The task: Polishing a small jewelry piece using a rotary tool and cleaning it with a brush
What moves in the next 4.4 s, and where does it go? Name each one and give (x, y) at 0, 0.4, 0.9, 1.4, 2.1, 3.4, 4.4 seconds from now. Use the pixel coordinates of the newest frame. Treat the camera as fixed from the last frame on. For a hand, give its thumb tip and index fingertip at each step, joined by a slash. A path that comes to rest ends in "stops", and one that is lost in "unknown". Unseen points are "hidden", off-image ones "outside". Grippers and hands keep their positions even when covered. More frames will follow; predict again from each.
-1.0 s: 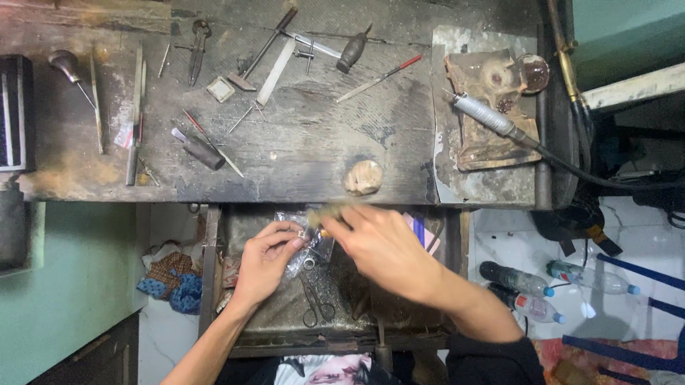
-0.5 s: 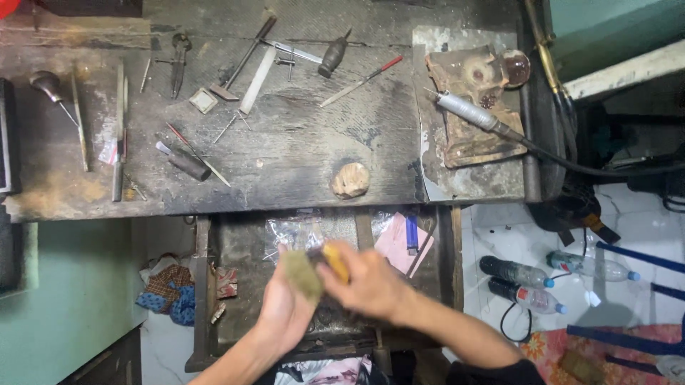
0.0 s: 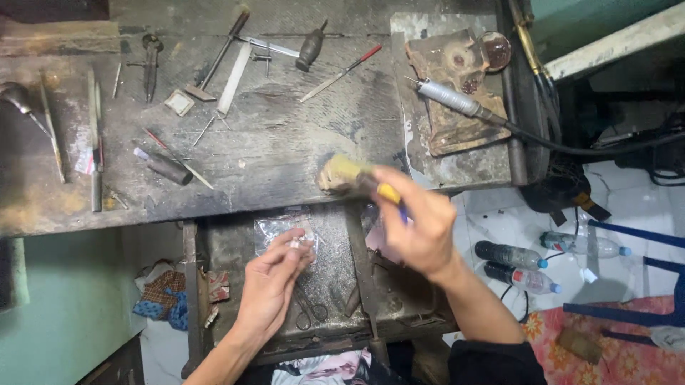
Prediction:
yellow-handled flat brush: (362, 180) (330, 177) (334, 179) (372, 182) (355, 116) (368, 127) (372, 114)
small silver ring: (296, 244) (315, 254) (303, 230) (290, 194) (287, 203) (327, 162) (356, 139)
left hand: (298, 254)/(308, 249) (319, 266)/(302, 253) (295, 239)/(299, 221) (294, 203)/(287, 189) (295, 207)/(278, 183) (322, 167)/(313, 143) (348, 143)/(349, 128)
right hand: (385, 191)/(382, 174) (356, 174)/(325, 169) (376, 186)/(320, 183) (389, 209)/(366, 199) (351, 127)/(352, 94) (370, 137)/(388, 93) (354, 145)/(362, 134)

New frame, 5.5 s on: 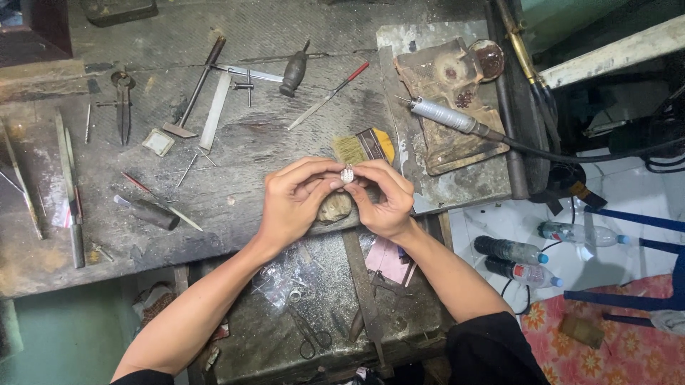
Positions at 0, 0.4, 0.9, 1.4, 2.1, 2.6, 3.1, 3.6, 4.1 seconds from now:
yellow-handled flat brush: (364, 147) (364, 147) (364, 147) (364, 147) (364, 147) (364, 147) (370, 153) (348, 113) (351, 43)
left hand: (340, 179)/(343, 168) (342, 180)/(343, 166) (333, 176)/(345, 161) (332, 174)/(346, 159) (343, 183)/(349, 155) (347, 186)/(348, 164) stops
right hand: (345, 180)/(352, 169) (344, 179)/(351, 170) (343, 180)/(353, 173) (342, 177)/(350, 175) (397, 151)/(401, 142) (422, 124)/(444, 101) (367, 180)/(383, 124) (349, 146)/(351, 87) (334, 104)/(327, 95)

